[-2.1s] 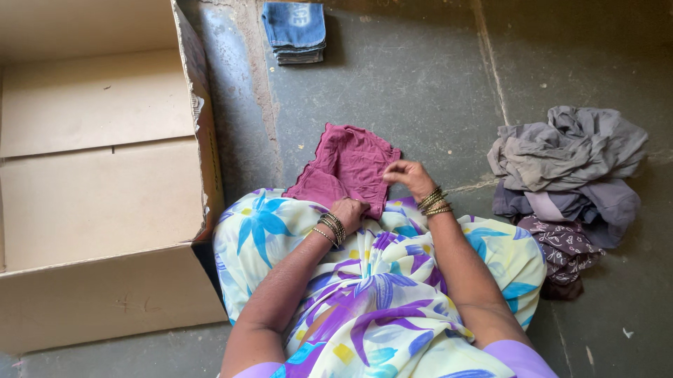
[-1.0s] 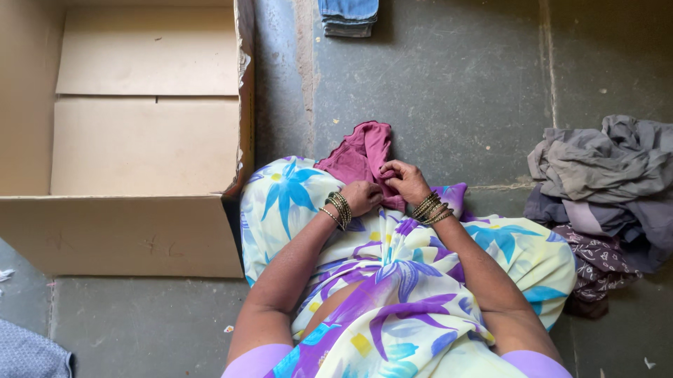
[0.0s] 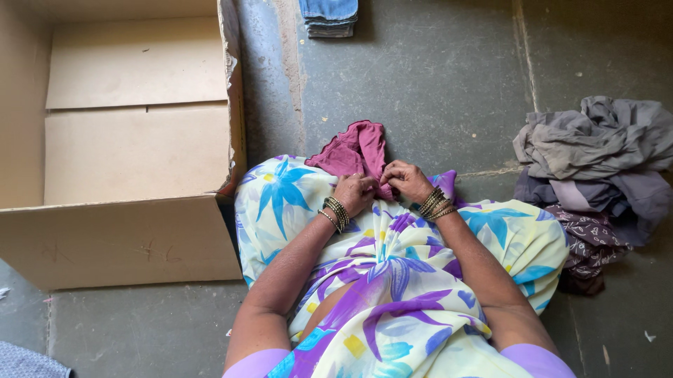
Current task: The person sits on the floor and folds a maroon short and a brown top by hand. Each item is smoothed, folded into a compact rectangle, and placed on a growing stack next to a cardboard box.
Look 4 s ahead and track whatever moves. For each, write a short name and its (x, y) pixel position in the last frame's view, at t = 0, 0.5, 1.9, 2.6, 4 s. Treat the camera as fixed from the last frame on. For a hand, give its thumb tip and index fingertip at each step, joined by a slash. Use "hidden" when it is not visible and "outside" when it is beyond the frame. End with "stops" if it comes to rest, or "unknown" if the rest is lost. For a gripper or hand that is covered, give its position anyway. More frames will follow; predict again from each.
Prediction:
maroon shorts: (355, 153) (361, 161) (397, 179) (399, 166) (393, 130)
left hand: (372, 194)/(375, 187) (372, 183)/(386, 173) (344, 159)/(347, 153) (342, 151)/(342, 144) (379, 153)/(378, 130)
right hand: (388, 181)/(383, 181) (385, 208)/(381, 204) (436, 171)/(432, 169) (454, 159)/(458, 137) (389, 159)/(391, 133)

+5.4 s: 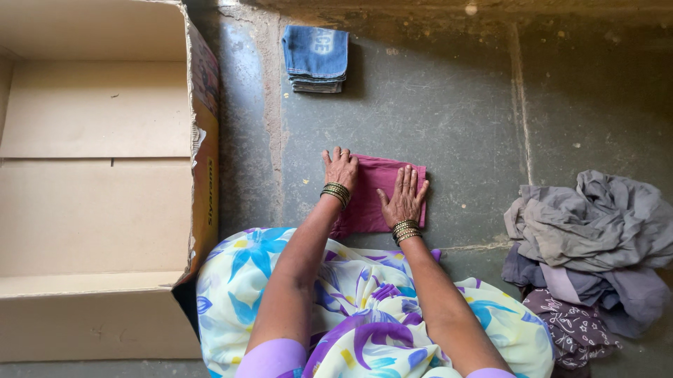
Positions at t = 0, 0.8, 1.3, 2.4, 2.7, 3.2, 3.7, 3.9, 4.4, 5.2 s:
maroon shorts: (373, 192) (376, 193) (379, 196) (377, 183) (386, 188) (374, 189) (371, 198) (365, 195) (366, 189) (379, 212)
left hand: (350, 167)/(352, 159) (358, 170)/(357, 154) (347, 162)/(349, 154) (368, 174)/(362, 149) (357, 176)/(353, 158) (367, 259)/(365, 244) (357, 219)/(356, 227) (364, 216)/(364, 224) (357, 203)/(354, 205) (346, 209)/(348, 200)
right hand: (380, 189)/(403, 168) (392, 176)/(397, 163) (412, 172)/(414, 169) (391, 169)/(409, 148) (423, 175)/(446, 165) (398, 211)/(422, 204) (409, 216)/(426, 208) (395, 182)/(405, 166) (377, 175)/(383, 162) (423, 209)/(423, 201)

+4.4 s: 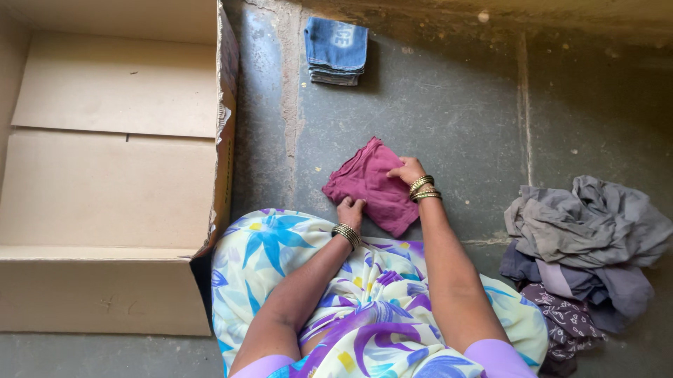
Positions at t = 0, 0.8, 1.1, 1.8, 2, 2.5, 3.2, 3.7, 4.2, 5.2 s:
maroon shorts: (373, 186) (390, 203) (393, 213) (388, 205) (389, 207) (381, 207) (386, 212) (401, 193) (403, 194) (389, 128)
left hand: (365, 198)/(361, 200) (360, 195)/(363, 185) (355, 191)/(350, 188) (354, 196)/(347, 166) (358, 197)/(361, 171) (383, 228)/(369, 196) (370, 221)/(347, 207) (374, 196)/(370, 187) (375, 192)/(369, 186) (370, 219)/(364, 212)
right hand: (384, 172)/(391, 161) (429, 201)/(430, 193) (430, 195)/(433, 188) (411, 205)/(426, 177) (413, 196)/(420, 178) (382, 212)/(393, 187) (400, 223)/(427, 210) (430, 197)/(432, 180) (435, 193)/(435, 178) (407, 129)/(412, 104)

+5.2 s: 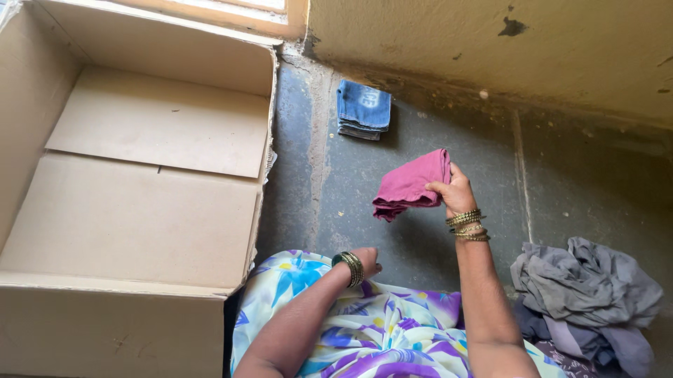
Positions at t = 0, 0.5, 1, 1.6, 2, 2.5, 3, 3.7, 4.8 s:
maroon shorts: (412, 183) (366, 63) (362, 94) (361, 94) (361, 99) (374, 101) stops
purple patterned garment: (563, 359) (563, 359) (563, 359) (563, 359) (563, 359) (563, 359) (563, 359) (563, 359) outside
left hand: (380, 268)/(372, 260) (387, 255)/(380, 247) (383, 256)/(377, 248) (381, 255)/(377, 246) (382, 260)/(374, 254) (376, 265)/(371, 258) (370, 267)/(365, 256) (363, 285)/(358, 272) (369, 274)/(363, 265)
right hand: (427, 185)/(433, 163) (392, 73)/(397, 58) (381, 102)/(389, 84) (329, 120)/(336, 97) (340, 131)/(349, 106) (375, 149)/(389, 126) (490, 325)/(492, 308) (498, 307)/(497, 294) (607, 374)/(634, 377)

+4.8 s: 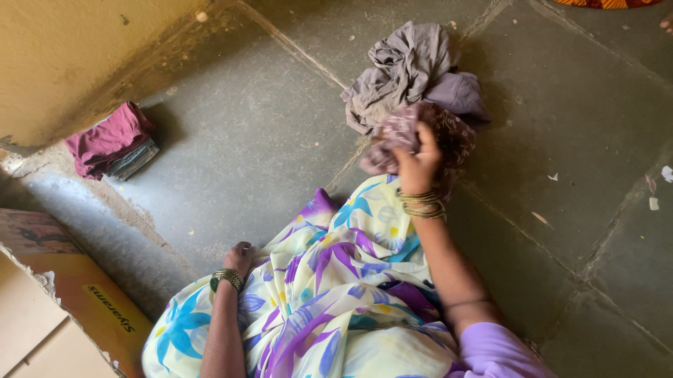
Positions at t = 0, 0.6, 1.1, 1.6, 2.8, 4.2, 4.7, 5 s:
brown top: (452, 158) (241, 209) (266, 216) (258, 236) (184, 289) (223, 228) (233, 234) (233, 236)
purple patterned garment: (415, 136) (323, 186) (306, 195) (275, 196) (298, 163) (348, 147) stops
left hand: (254, 246)/(251, 242) (235, 237)/(235, 234) (244, 249)/(232, 217) (203, 252)/(193, 250) (132, 321)/(127, 301) (154, 299)/(155, 287) (210, 274)/(194, 270) (213, 253)/(176, 247)
right hand: (392, 144)/(406, 124) (287, 245)/(279, 231) (328, 173)/(330, 167) (306, 173)/(299, 174) (320, 143)/(319, 137) (292, 181)/(281, 171) (272, 222)/(262, 217) (268, 222)/(255, 196)

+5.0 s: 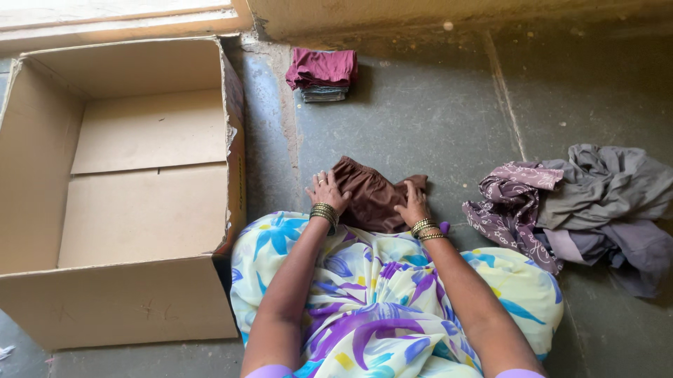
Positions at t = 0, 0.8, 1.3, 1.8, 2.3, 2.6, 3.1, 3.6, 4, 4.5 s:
brown top: (370, 196) (380, 200) (390, 211) (385, 205) (380, 190) (387, 112) (371, 166) stops
left hand: (348, 196)/(328, 172) (364, 185)/(362, 179) (368, 224)/(370, 210) (365, 228)/(365, 219) (326, 196)/(325, 179) (317, 157)/(308, 129) (330, 213)/(328, 208) (340, 215)/(337, 199) (341, 218)/(337, 204) (334, 209)/(333, 200)
right hand: (397, 208)/(406, 183) (408, 193)/(403, 182) (391, 211)/(377, 203) (382, 228)/(374, 211) (435, 186)/(432, 177) (440, 144)/(443, 132) (411, 206)/(404, 204) (429, 194)/(436, 192) (421, 202)/(416, 197) (423, 196)/(420, 195)

